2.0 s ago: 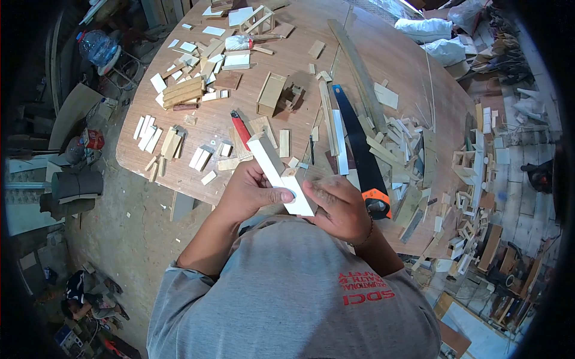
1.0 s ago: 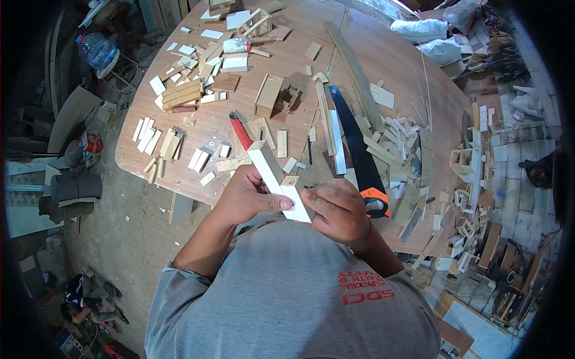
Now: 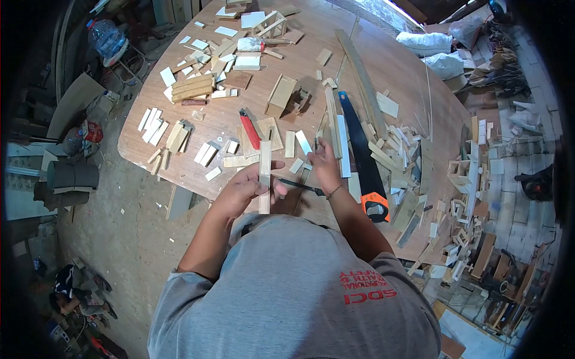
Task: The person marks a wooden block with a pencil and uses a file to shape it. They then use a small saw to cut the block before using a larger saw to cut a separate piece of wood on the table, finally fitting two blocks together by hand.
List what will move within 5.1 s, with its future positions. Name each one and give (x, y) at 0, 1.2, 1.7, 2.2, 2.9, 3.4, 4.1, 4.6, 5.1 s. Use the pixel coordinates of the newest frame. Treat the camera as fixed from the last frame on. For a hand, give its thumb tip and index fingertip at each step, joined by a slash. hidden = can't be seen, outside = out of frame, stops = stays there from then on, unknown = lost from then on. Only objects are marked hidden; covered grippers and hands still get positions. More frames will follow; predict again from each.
long pale wooden block: (265, 176) (268, 227) (290, 251) (285, 244) (284, 226) (285, 220) (286, 222) (285, 220) (288, 240)
small thin saw with black handle: (301, 187) (292, 201) (322, 224) (337, 229) (331, 247) (327, 249) (322, 252) (319, 255) (326, 236)
dark pencil: (316, 144) (317, 158) stops
left hand: (266, 188)/(282, 167) (266, 235)/(275, 230) (293, 260)/(294, 255) (288, 252)/(286, 242) (287, 232)/(285, 234) (287, 227)/(284, 227) (291, 235)/(282, 233) (290, 231)/(283, 229) (271, 240)/(295, 235)
right hand: (310, 155)/(314, 146) (322, 197)/(323, 190) (331, 216)/(332, 208) (340, 222)/(337, 223) (338, 229)/(339, 231) (337, 233)/(338, 234) (336, 235)/(337, 235) (335, 238)/(335, 233) (336, 229)/(335, 225)

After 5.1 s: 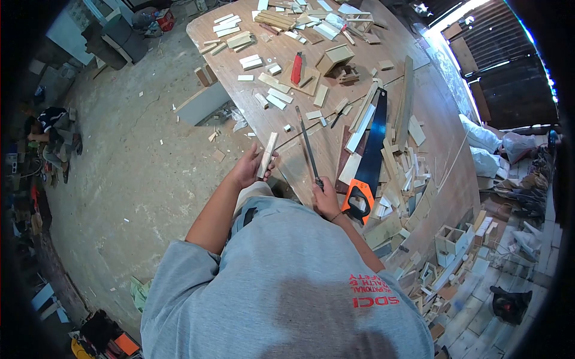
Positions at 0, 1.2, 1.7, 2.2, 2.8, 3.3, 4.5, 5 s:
long pale wooden block: (268, 154) (220, 103) (196, 79) (206, 63) (220, 63) (206, 74) (227, 131) (205, 179)
short white wooden block: (252, 66) (252, 66) (247, 59) (239, 49) (240, 53) (261, 65) stops
left hand: (254, 142)/(277, 156) (219, 104)/(228, 101) (191, 81)/(205, 78) (200, 62)/(216, 62) (215, 65)/(229, 62) (201, 73)/(216, 72) (223, 134)/(238, 134) (202, 181)/(215, 175)
right hand: (314, 186)/(316, 183) (265, 100)/(267, 90) (249, 68)/(249, 66) (240, 37)/(236, 33) (245, 45)/(246, 33) (267, 59)/(272, 59) (313, 119)/(320, 108) (329, 113)/(336, 106)

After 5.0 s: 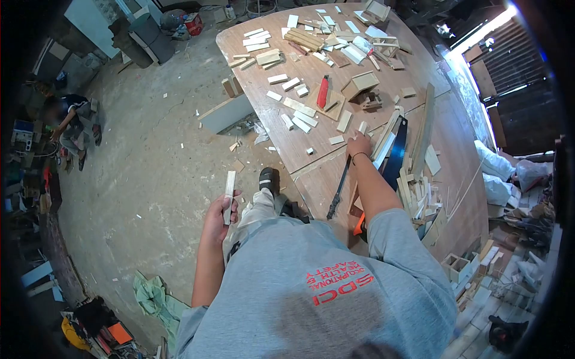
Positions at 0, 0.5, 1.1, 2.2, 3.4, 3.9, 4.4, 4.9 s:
long pale wooden block: (229, 196) (241, 173) (243, 155) (227, 110) (269, 129) (285, 176) (293, 181) (293, 176)
short pale wooden block: (362, 128) (313, 98) (258, 83) stops
small thin saw with black handle: (340, 187) (340, 187) (340, 187) hidden (350, 154) (357, 178) (353, 197) (321, 202)
left hand: (226, 198)/(239, 193) (238, 175)/(250, 173) (240, 158)/(253, 158) (225, 111)/(236, 111) (265, 131)/(273, 138) (282, 178)/(283, 190) (291, 187)/(291, 190) (288, 179)/(288, 185)
right hand: (351, 140)/(358, 132) (309, 110)/(317, 98) (344, 141)/(356, 134) (271, 65)/(272, 65) (340, 176)/(353, 166) (337, 203)/(344, 195) (342, 218)/(341, 211) (327, 228)/(328, 217)

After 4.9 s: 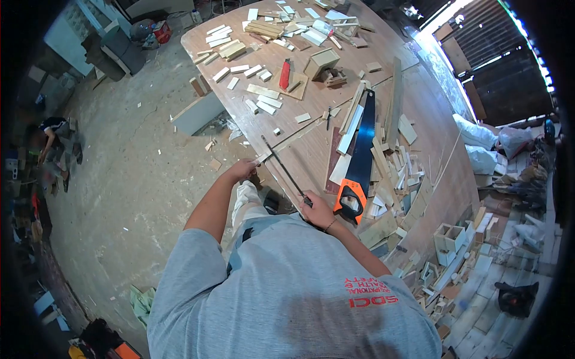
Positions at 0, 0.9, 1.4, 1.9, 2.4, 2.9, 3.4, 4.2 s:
small thin saw with black handle: (286, 171) (272, 176) (271, 164) (266, 167) (266, 169) (267, 169) (274, 161) (263, 167)
right hand: (303, 204)/(302, 194) (287, 200)/(285, 187) (287, 195)/(286, 179) (285, 200)/(281, 182) (283, 202)/(280, 183) (283, 203)/(279, 185) (285, 197)/(286, 177) (276, 198)/(272, 179)

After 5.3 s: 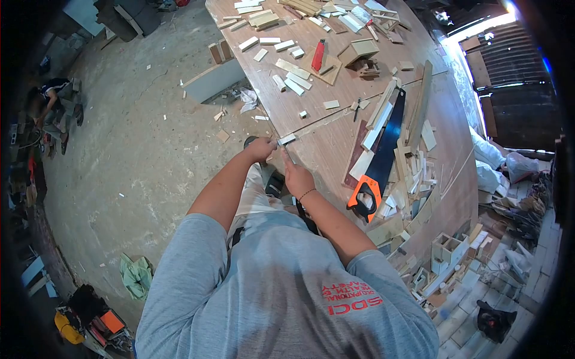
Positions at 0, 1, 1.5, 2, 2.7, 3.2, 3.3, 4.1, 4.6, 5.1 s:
long pale wooden block: (283, 141) (284, 140) (315, 143) (313, 142) (320, 147) (311, 144) (298, 132) (284, 139) stops
small thin saw with black handle: (278, 136) (300, 170) (340, 115) (319, 103) (326, 110) (338, 119) (336, 121) (293, 156) (286, 153) (284, 149)
left hand: (274, 143)/(271, 149) (277, 142)/(274, 148) (295, 163)/(303, 146) (294, 153)/(296, 146) (286, 158)/(299, 149) (298, 148)/(297, 150) (290, 136)/(285, 143) (276, 143)/(275, 150) stops
right hand: (287, 169)/(284, 149) (315, 202)/(316, 183) (333, 167)/(344, 146) (320, 156)/(327, 134) (326, 162)/(335, 141) (334, 169)/(342, 150) (332, 171)/(339, 152) (308, 186)/(307, 167) (295, 182)/(296, 164) (293, 180)/(291, 157)

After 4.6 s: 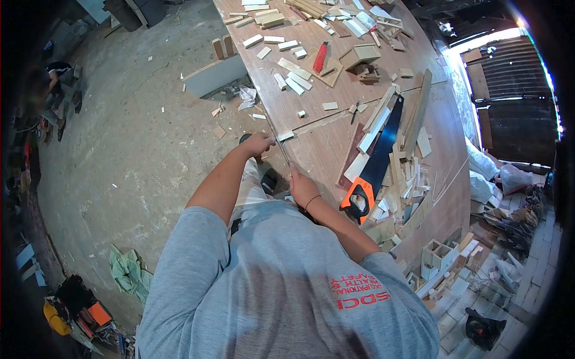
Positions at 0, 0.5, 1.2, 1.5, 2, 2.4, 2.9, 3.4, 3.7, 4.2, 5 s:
small thin saw with black handle: (283, 151) (281, 147) (277, 137) (281, 149) (283, 150) (274, 130) (278, 137) (277, 136) (277, 134) (272, 116) (286, 152)
right hand: (290, 180)/(292, 162) (288, 178)/(288, 155) (284, 170)/(285, 148) (290, 181)/(289, 159) (292, 184)/(291, 161) (282, 163)/(282, 140) (284, 171)/(285, 149) unknown

